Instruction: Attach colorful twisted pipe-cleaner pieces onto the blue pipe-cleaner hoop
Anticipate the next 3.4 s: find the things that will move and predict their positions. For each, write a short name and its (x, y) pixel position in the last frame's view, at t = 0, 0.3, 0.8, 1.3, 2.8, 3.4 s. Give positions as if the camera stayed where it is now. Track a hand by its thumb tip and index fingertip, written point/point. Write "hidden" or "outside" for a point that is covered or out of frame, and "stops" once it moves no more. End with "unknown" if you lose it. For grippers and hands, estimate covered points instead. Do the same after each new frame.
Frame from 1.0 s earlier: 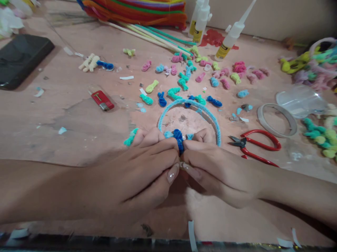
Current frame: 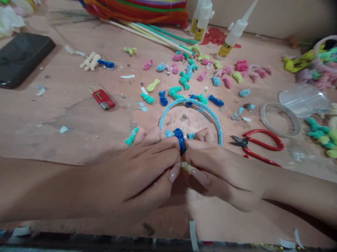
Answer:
yellow and green twisted pipe-cleaner piece: (185, 167) (186, 166) (182, 169) (179, 163) (180, 165) (181, 165)
left hand: (173, 169)/(171, 184) (171, 167)/(170, 184) (168, 174)/(167, 179) (163, 168)/(162, 177) (167, 173)/(171, 164) (165, 164)/(168, 170)
right hand: (188, 173)/(204, 184) (187, 170)/(199, 181) (186, 168)/(198, 182) (191, 165)/(195, 181) (190, 168)/(194, 183) (187, 168)/(190, 181)

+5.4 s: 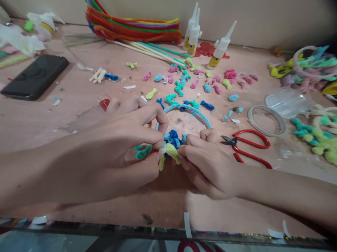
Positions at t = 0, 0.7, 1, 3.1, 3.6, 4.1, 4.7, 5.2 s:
yellow and green twisted pipe-cleaner piece: (167, 153) (168, 154) (171, 157) (175, 165) (175, 164) (167, 151) (174, 162) (174, 160)
right hand: (186, 162)/(182, 169) (185, 163)/(185, 172) (182, 164)/(187, 175) (179, 166)/(180, 176) (180, 164)/(186, 176) (181, 162)/(177, 171) (182, 164)/(185, 175) (181, 165)/(183, 174)

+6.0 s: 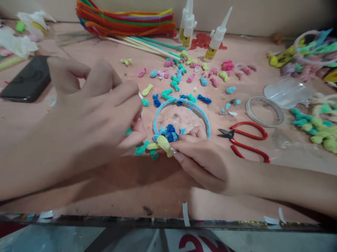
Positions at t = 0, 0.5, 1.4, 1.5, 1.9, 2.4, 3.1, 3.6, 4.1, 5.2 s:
blue pipe-cleaner hoop with blue twists: (181, 122) (181, 122) (181, 122) (181, 122) (181, 122) (181, 122) (181, 122) (181, 122) (181, 126) (159, 87)
yellow and green twisted pipe-cleaner piece: (158, 146) (154, 166) hidden hidden hidden hidden hidden (175, 209) (319, 161) hidden
left hand: (141, 120)/(126, 118) (137, 130)/(140, 137) unknown
right hand: (174, 157)/(182, 169) (176, 184)/(179, 193) unknown

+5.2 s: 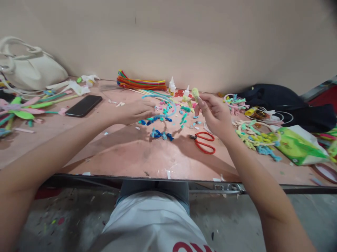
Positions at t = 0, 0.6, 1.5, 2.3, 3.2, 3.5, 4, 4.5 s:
blue pipe-cleaner hoop with blue twists: (158, 111) (149, 81) (147, 89) (149, 93) (152, 96) (153, 98) (159, 95) (161, 106)
yellow and green twisted pipe-cleaner piece: (189, 106) (191, 96) (175, 110) (168, 115) (169, 120) (170, 121) (172, 115) (171, 119)
left hand: (160, 114)/(148, 121) (134, 62)/(133, 88) (154, 98)/(146, 108) (158, 104)/(150, 112) (160, 112)/(155, 114) (161, 113)/(156, 115) (164, 113)/(162, 116) (168, 112)/(161, 120)
right hand: (199, 101)/(192, 104) (202, 90)/(193, 92) (181, 108)/(174, 105) (174, 114)/(168, 110) (171, 104)/(178, 123) (169, 104)/(181, 125) (175, 103)/(178, 118) (175, 110)/(178, 119)

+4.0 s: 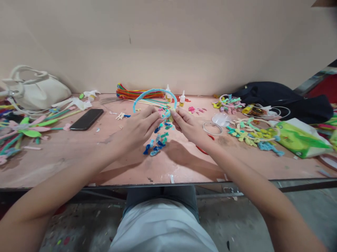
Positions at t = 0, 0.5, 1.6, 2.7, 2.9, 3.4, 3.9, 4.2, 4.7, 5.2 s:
blue pipe-cleaner hoop with blue twists: (155, 103) (158, 113) (164, 131) (165, 130) (163, 132) stops
yellow and green twisted pipe-cleaner piece: (169, 120) (169, 124) (173, 130) (172, 129) (172, 131) (170, 130) (172, 134) (173, 134) (172, 137) (175, 139)
left hand: (162, 119)/(161, 122) (165, 118)/(160, 126) (166, 115)/(159, 129) (167, 114)/(156, 130) (167, 114)/(158, 130) (168, 114)/(160, 129) (169, 123)/(158, 133) (169, 124)/(156, 136) (172, 131)/(158, 138) (167, 131)/(162, 136)
right hand: (171, 109)/(176, 122) (171, 115)/(175, 123) (177, 116)/(167, 124) (179, 104)/(168, 124) (170, 117)/(164, 124) (164, 130)/(165, 120) (167, 120)/(169, 127) (171, 119)/(175, 128) (168, 120)/(174, 127) (168, 121)/(178, 131)

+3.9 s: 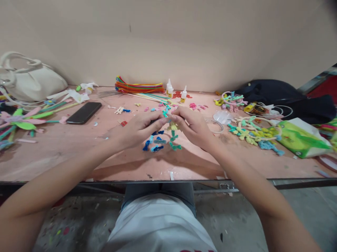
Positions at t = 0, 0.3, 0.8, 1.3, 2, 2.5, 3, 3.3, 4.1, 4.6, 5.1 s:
yellow and green twisted pipe-cleaner piece: (173, 130) (175, 130) (174, 133) (176, 136) (178, 137) (178, 136) (178, 135) (177, 134) (175, 130) stops
left hand: (171, 119)/(159, 129) (171, 119)/(157, 132) (174, 128)/(159, 134) (168, 127)/(163, 132) (170, 128)/(166, 122) (168, 127)/(163, 118) (169, 126)/(168, 117) (164, 123)/(169, 116) (163, 118)/(171, 112) (165, 121)/(167, 109) (167, 126)/(172, 114)
right hand: (169, 115)/(170, 123) (173, 115)/(176, 124) (170, 115)/(175, 123) (170, 117)/(179, 127) (167, 117)/(166, 129) (165, 114)/(160, 126) (167, 110)/(170, 129) (169, 110)/(163, 122) (170, 109)/(161, 120) (167, 113)/(168, 125) (170, 118)/(177, 127)

